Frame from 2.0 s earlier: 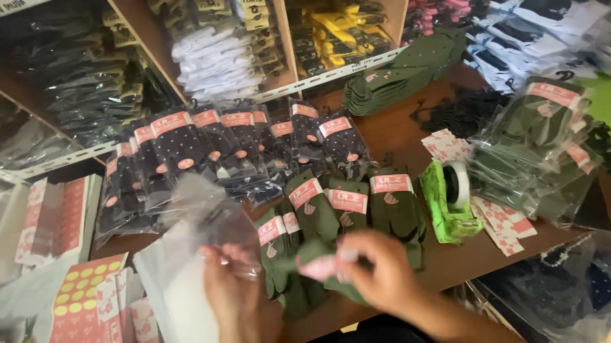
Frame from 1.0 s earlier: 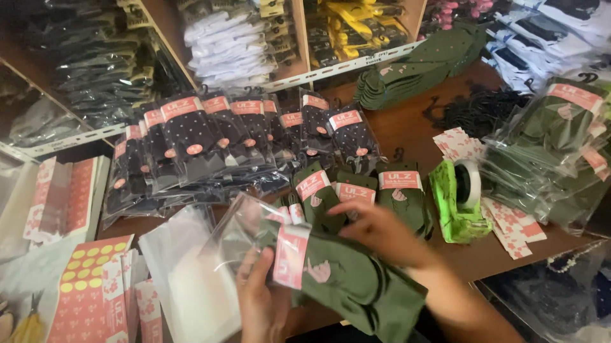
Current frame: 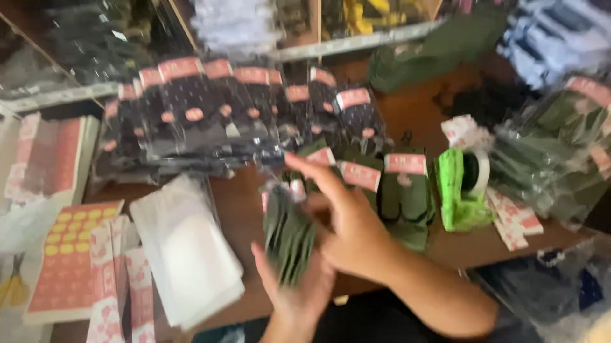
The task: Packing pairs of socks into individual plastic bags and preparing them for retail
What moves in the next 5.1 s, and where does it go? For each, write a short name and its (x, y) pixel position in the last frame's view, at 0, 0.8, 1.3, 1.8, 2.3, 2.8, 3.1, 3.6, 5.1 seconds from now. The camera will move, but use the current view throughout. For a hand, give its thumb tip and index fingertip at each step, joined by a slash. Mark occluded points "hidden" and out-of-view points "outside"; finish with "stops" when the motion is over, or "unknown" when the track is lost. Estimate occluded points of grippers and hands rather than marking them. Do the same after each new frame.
green sock pair with pink label: (289, 238) (382, 280) (377, 264) (326, 226) (344, 224) (352, 235) (384, 244) (385, 235) hidden
clear plastic bag: (286, 224) (379, 274) (374, 261) (321, 223) (345, 217) (353, 233) (387, 243) (386, 232) hidden
green sock pair with pink label: (359, 181) (359, 181) (359, 181) (359, 181) (359, 181) (359, 181) (359, 181) (359, 181) (353, 199)
left hand: (258, 244)/(300, 200) (348, 230)/(333, 207) (337, 215)/(337, 208) (226, 199)/(236, 200) (332, 217)/(320, 200) (313, 206)/(324, 221) (357, 229)/(337, 235) (355, 213)/(341, 203) (158, 275)/(158, 271)
right hand: (312, 223)/(288, 167) (356, 218)/(356, 195) (355, 211)/(353, 206) (390, 222)/(390, 222) (374, 180)/(362, 156) (377, 188)/(380, 201) (466, 222)/(455, 213) (475, 233)/(476, 241) (310, 171)/(339, 174)

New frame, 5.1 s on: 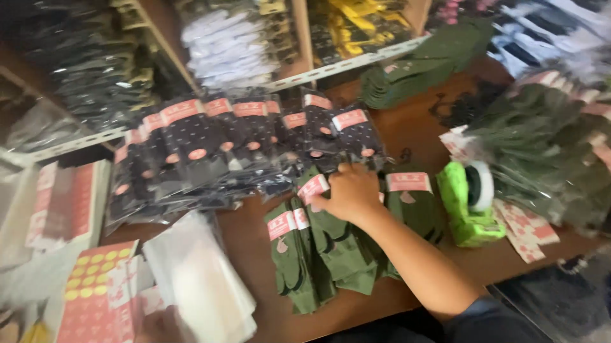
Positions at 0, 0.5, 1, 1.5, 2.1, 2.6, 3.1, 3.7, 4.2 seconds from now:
green sock pair with pink label: (355, 224) (344, 219) (347, 273) (348, 277) (337, 266) (284, 300) (338, 299) (422, 304) (382, 249)
clear plastic bag: (196, 276) (186, 283) (262, 238) (272, 237) (282, 246) (278, 285) (338, 296) (420, 300) (381, 245)
left hand: (169, 313)/(170, 309) (164, 305)/(173, 294) (232, 231)/(247, 226) (274, 246)/(273, 246) (301, 261)/(296, 236) (259, 260)/(281, 258) (310, 263)/(308, 258) (368, 322)/(350, 255) (345, 212)/(355, 208)
right hand: (311, 199)/(339, 198) (343, 196)/(343, 192) (368, 278)/(381, 259) (344, 263)/(341, 227) (328, 252)/(315, 227) outside/(312, 335) (318, 259)/(319, 249) (503, 291)/(472, 305) (391, 197)/(382, 195)

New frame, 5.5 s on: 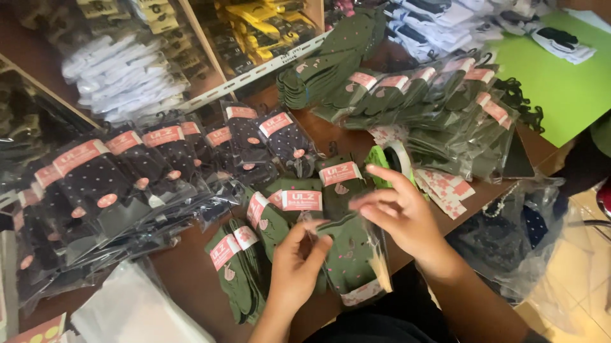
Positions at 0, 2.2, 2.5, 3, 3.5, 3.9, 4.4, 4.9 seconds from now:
green sock pair with pink label: (351, 259) (440, 104) stops
clear plastic bag: (351, 257) (440, 106) stops
green sock pair with pink label: (302, 210) (308, 227) (290, 237) (285, 292) (301, 290) (299, 268) (223, 308) (314, 302)
clear plastic bag: hidden (133, 333) (148, 289) (179, 270) (237, 259) (219, 268) (211, 304) (303, 300)
left hand: (323, 235)/(326, 226) outside (156, 296)/(166, 290) (148, 287)/(171, 279) (258, 279)/(257, 260) (247, 276)/(243, 251) (181, 298)/(195, 252) (283, 271)/(279, 268)
right hand: (366, 213)/(368, 174) (264, 216)/(274, 201) (287, 213)/(284, 204) (319, 296)/(324, 280) (287, 270)/(282, 229) (293, 252)/(273, 260) (230, 329)/(183, 278) (254, 263)/(238, 231)

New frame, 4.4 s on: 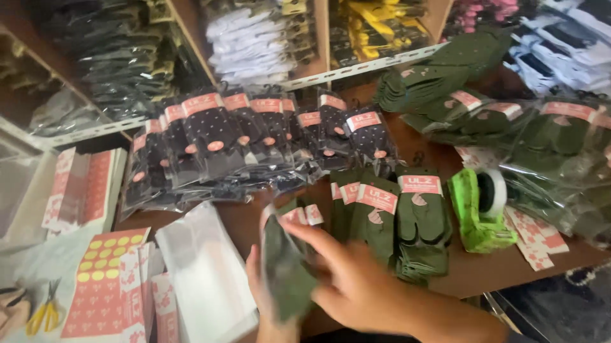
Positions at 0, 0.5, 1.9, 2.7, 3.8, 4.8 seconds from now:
green sock pair with pink label: (286, 267) (375, 291) (401, 313) (374, 278) (418, 286) (565, 145)
clear plastic bag: (284, 257) (369, 284) (399, 309) (375, 275) (419, 283) (565, 147)
left hand: (255, 245)/(271, 212) (346, 254)/(342, 250) (386, 333)/(390, 286) (336, 244)/(345, 262) (421, 276)/(404, 267) (168, 302)/(149, 283)
right hand: (307, 282)/(282, 224) (332, 235)/(325, 203) (501, 318)/(469, 327) (405, 230)/(411, 251) (436, 270)/(453, 217) (372, 212)/(395, 184)

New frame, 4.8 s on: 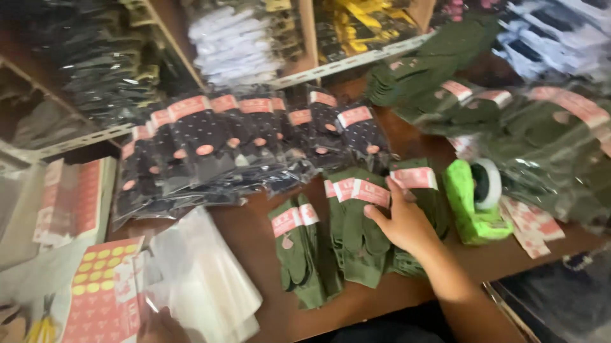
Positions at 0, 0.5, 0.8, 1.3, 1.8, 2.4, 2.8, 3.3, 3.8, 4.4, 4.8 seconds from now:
green sock pair with pink label: (368, 224) (365, 227) (368, 241) (349, 285) (357, 277) (302, 306) (352, 283) (321, 278) (386, 256) (384, 253) (394, 266)
clear plastic bag: (196, 276) (204, 251) (252, 237) (289, 236) (280, 243) (293, 290) (348, 278) (316, 275) (381, 252) (381, 252) (391, 263)
left hand: (165, 310)/(145, 292) (196, 285)/(204, 293) (227, 247)/(240, 245) (265, 244)/(270, 250) (299, 251)/(294, 233) (261, 259)/(280, 245) (322, 252)/(306, 241) (226, 258)/(234, 255) (360, 262)/(353, 251) (334, 227)/(347, 241) (361, 232)/(364, 217)
right hand: (367, 208)/(389, 178) (377, 198)/(381, 204) (381, 232)/(384, 224) (339, 264)/(346, 210) (334, 253)/(326, 224) outside (321, 238)/(321, 228) (376, 262)/(375, 257) (475, 260)/(422, 256) (402, 209)/(410, 223) (421, 226)/(418, 204)

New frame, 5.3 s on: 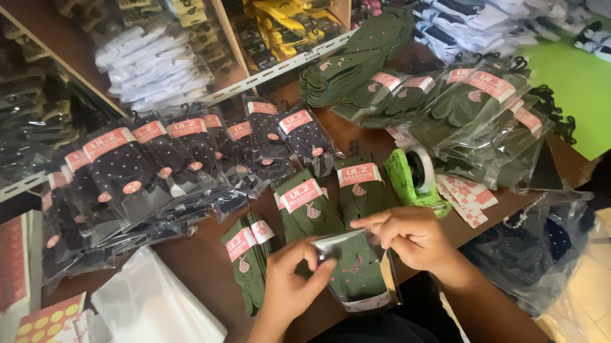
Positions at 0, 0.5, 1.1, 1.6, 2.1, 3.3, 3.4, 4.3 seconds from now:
green sock pair with pink label: (361, 272) (343, 261) (346, 273) (343, 271) (326, 259) (359, 265) (360, 264) (381, 288)
clear plastic bag: (361, 270) (344, 258) (345, 270) (343, 268) (326, 257) (359, 263) (358, 261) (381, 288)
left hand: (331, 258)/(309, 271) (315, 249)/(299, 251) (322, 263)/(302, 255) (294, 256)/(311, 248) (276, 248)/(285, 238) (309, 271)/(312, 282) (321, 267)/(306, 283) unknown
right hand: (376, 226)/(387, 247) (442, 206)/(442, 208) (366, 238)/(371, 187) (355, 219)/(363, 206) (341, 233)/(339, 199) (376, 230)/(398, 206) (374, 231)/(392, 211) (445, 278)/(416, 284)

